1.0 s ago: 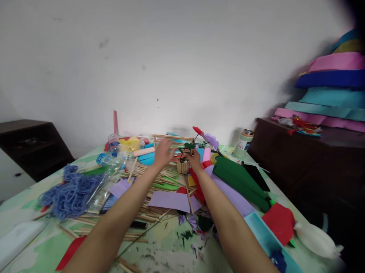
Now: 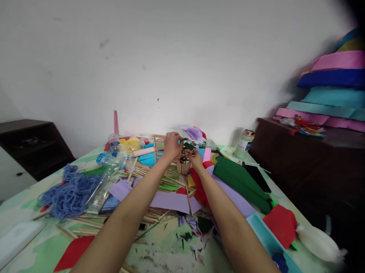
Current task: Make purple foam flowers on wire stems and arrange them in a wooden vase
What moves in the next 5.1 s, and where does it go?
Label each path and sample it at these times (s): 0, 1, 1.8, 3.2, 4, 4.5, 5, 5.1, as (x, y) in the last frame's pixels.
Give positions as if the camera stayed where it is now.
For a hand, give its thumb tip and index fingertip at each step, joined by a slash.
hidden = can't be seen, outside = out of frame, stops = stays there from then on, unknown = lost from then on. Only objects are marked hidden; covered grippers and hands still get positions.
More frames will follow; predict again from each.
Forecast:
purple flower on wire stem: (193, 134) (188, 132) (193, 131) (188, 131) (190, 130) (188, 131) (179, 135) (177, 136)
left hand: (182, 142)/(182, 141) (181, 141)/(180, 139) (182, 143)/(182, 138) (180, 142)/(182, 138) (184, 140)/(183, 135) (184, 137)/(186, 138) (176, 139)/(178, 140) (175, 140)/(176, 142)

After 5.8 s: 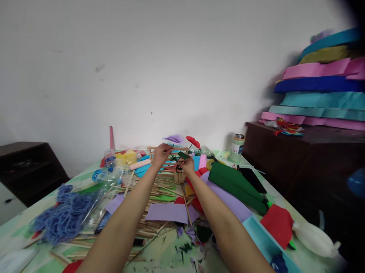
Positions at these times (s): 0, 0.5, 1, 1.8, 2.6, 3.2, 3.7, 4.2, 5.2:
purple flower on wire stem: (175, 140) (176, 140) (173, 139) (167, 148) (177, 141) (182, 141) (182, 141) (181, 140) (177, 147)
left hand: (173, 149)/(172, 149) (171, 151)/(169, 146) (172, 147)/(173, 146) (163, 153)/(165, 152) (166, 151)/(166, 151) (163, 152)/(163, 151) (151, 159)/(153, 160) (150, 162)/(150, 159) (150, 163)/(148, 161)
right hand: (177, 161)/(180, 155) (178, 161)/(180, 154) (178, 162)/(180, 155) (179, 162)/(180, 155) (178, 161)/(180, 155) (179, 161)/(181, 156) (178, 159)/(180, 156) (177, 157)/(178, 156) (176, 163)/(181, 163)

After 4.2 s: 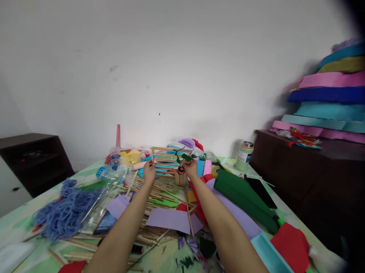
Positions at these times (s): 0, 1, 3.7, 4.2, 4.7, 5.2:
purple flower on wire stem: (187, 143) (183, 150) hidden (199, 169) stops
left hand: (154, 163)/(154, 161) (154, 165)/(152, 162) (151, 164)/(147, 161) (149, 160)/(144, 155) (145, 173)/(147, 174) (155, 242)/(156, 242)
right hand: (182, 161)/(183, 160) (181, 167)/(186, 168) unknown

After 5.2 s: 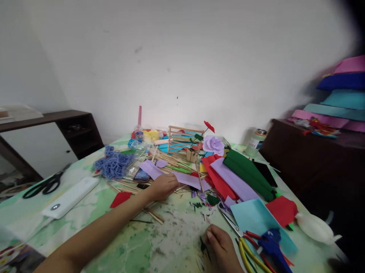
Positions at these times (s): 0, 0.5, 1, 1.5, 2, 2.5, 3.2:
bunch of purple, dark green and red paper sheets: (237, 179) (237, 179) (231, 173) (235, 171) (231, 173) (251, 159) (233, 156)
left hand: (178, 186)/(178, 187) (193, 225)/(189, 225) (216, 240)/(210, 242) (215, 236)/(211, 241) (216, 237)/(211, 240) (212, 236)/(211, 240) (211, 238)/(209, 237)
right hand: (206, 229)/(209, 244) (212, 227)/(212, 236) (232, 180)/(236, 171) (237, 175)/(239, 167) (227, 184)/(238, 165) (249, 158)/(252, 153) (236, 166)/(240, 158)

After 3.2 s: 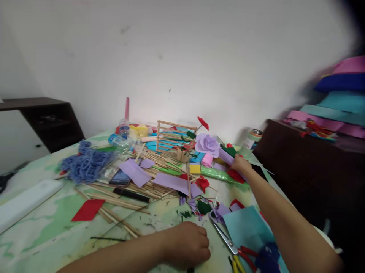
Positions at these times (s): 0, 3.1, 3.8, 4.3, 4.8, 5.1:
bunch of purple, dark green and red paper sheets: (228, 156) (239, 168) stops
olive green paper in clear plastic packet: hidden (170, 215) outside outside (120, 247) (116, 253)
blue hot glue gun: (268, 258) (268, 258) (268, 258) (268, 258) (273, 268) (275, 269)
left hand: (200, 257)/(198, 257) outside/(176, 255) outside (154, 263)/(159, 259) (124, 233)/(128, 228) (120, 239)/(125, 223)
right hand: (230, 168)/(235, 159) outside/(197, 267) outside outside outside/(283, 269) outside/(279, 269)

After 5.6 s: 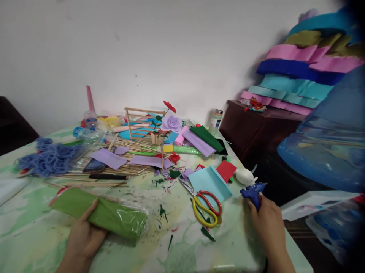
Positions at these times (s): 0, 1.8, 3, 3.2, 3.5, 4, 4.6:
olive green paper in clear plastic packet: (100, 213) (138, 182) (147, 193) stops
blue hot glue gun: (253, 194) (243, 200) stops
scissors with yellow and red handles: (201, 203) (200, 215) (191, 232) (196, 231) (194, 235) (191, 235) (189, 236)
left hand: (102, 205)/(104, 198) (135, 172)/(136, 170) (146, 185)/(148, 180) (142, 183)/(144, 178) (142, 182)/(145, 177) stops
right hand: (250, 201)/(259, 195) (201, 234)/(200, 208) (187, 247)/(188, 208) (193, 250)/(193, 208) (193, 256)/(189, 212) (188, 251)/(184, 216) (187, 252)/(179, 222)

